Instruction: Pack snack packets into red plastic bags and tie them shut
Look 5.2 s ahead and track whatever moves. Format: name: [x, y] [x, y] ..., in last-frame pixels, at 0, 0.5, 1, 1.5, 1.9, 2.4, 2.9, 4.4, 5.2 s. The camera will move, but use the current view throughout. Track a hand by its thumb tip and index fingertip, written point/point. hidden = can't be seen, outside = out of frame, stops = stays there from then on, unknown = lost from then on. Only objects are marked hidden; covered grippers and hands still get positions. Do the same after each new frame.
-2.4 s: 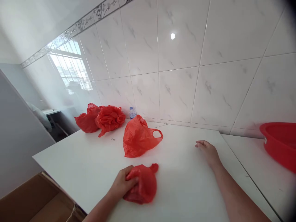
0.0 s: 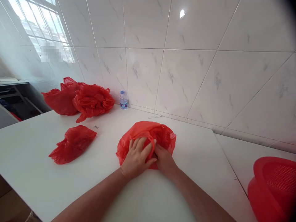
large red plastic bag of spare bags: [147, 141] [145, 141] [133, 128] [127, 127] stops
thin red plastic bag: hidden [159, 143] [180, 144] [180, 156] [178, 156] [168, 146] [169, 147] [178, 169] [181, 166]
left hand: [154, 158]/[154, 143] [147, 152]/[144, 136] [135, 133]/[131, 127] [157, 149]/[156, 136] [170, 161]/[169, 156] [169, 158]/[162, 159] [147, 138]/[145, 143] [168, 156]/[169, 157] [164, 155]/[166, 160]
right hand: [152, 156]/[149, 156] [171, 139]/[168, 141] [194, 144]/[193, 141] [188, 160]/[185, 154] [195, 155]/[188, 151] [174, 161]/[175, 154] [198, 158]/[193, 154] unknown

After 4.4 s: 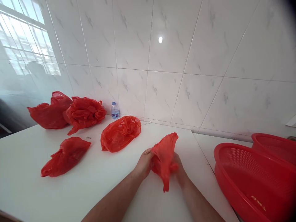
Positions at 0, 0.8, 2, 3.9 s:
thin red plastic bag: [165, 158] [168, 158] [154, 147] [167, 161]
left hand: [157, 150]/[158, 151] [154, 151]/[156, 155] [163, 159]/[169, 159] [162, 159]/[164, 152]

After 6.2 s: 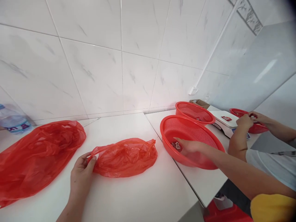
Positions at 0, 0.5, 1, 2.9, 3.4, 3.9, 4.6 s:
thin red plastic bag: [125, 158] [126, 159] [128, 159] [123, 146] [131, 149] [129, 146] [118, 162]
bunch of red and white snack packets: hidden hidden [175, 127] [116, 148] [117, 149] hidden hidden
left hand: [97, 157]/[93, 153] [96, 156]/[93, 154] [94, 157]/[93, 157] [69, 148]/[60, 136] [108, 160]/[101, 140] [98, 141]/[101, 139] [100, 141]/[96, 152]

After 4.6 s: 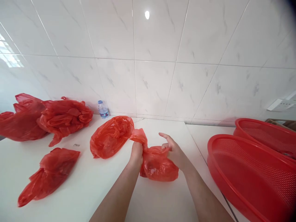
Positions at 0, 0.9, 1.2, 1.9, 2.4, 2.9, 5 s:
thin red plastic bag: [158, 162] [158, 165] [159, 166] [162, 166] [161, 168] [121, 185] hidden
left hand: [146, 138]/[143, 146] [154, 144]/[155, 146] [155, 144]/[155, 147] [153, 152]/[157, 153] [153, 171]/[147, 148] [110, 182]/[121, 169] outside
right hand: [161, 151]/[160, 135] [163, 145]/[160, 144] [162, 149]/[160, 145] [169, 142]/[168, 139] [171, 151]/[168, 150] [163, 159]/[160, 158] [162, 162]/[159, 161]

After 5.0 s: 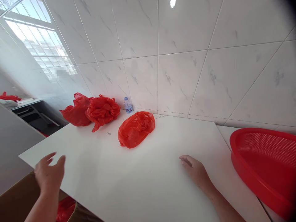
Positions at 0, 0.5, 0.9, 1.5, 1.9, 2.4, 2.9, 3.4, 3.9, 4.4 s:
large red plastic bag of spare bags: [136, 129] [137, 127] [139, 130] [147, 139] [149, 139] [136, 129] stops
thin red plastic bag: hidden hidden hidden hidden [158, 142] [172, 137] [183, 139] [173, 140] [184, 139] [189, 142]
left hand: [63, 156]/[58, 155] [145, 133]/[142, 126] [148, 144]/[150, 142] [148, 154]/[146, 157] [152, 150]/[146, 134] [142, 133]/[138, 128] [175, 149]/[170, 135] [166, 142]/[166, 141] [162, 142]/[160, 131] [166, 143]/[168, 144]
right hand: [183, 161]/[180, 160] [184, 161]/[180, 160] [183, 158]/[180, 159] [156, 145]/[159, 133] [162, 143]/[160, 142] [198, 144]/[195, 143] [197, 161]/[194, 146] [187, 159]/[188, 162] [216, 153]/[217, 154] [214, 150]/[225, 143]

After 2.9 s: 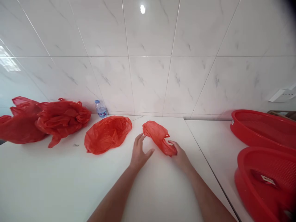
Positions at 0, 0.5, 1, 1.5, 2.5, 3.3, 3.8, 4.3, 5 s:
thin red plastic bag: [159, 137] [150, 140] [159, 138] [163, 139] [162, 143] [168, 145] [168, 156] [168, 163] [164, 156]
left hand: [151, 148]/[146, 136] [143, 144]/[144, 142] [139, 145]/[137, 133] [143, 145]/[145, 145] [138, 141]/[137, 144] [146, 143]/[145, 148] [140, 145]/[143, 145] [162, 164]/[163, 165] [162, 174]/[167, 167]
right hand: [171, 155]/[168, 142] [162, 156]/[164, 158] [184, 145]/[185, 145] [183, 142]/[190, 135] [179, 157]/[176, 145] [195, 163]/[197, 160] [171, 154]/[173, 156] unknown

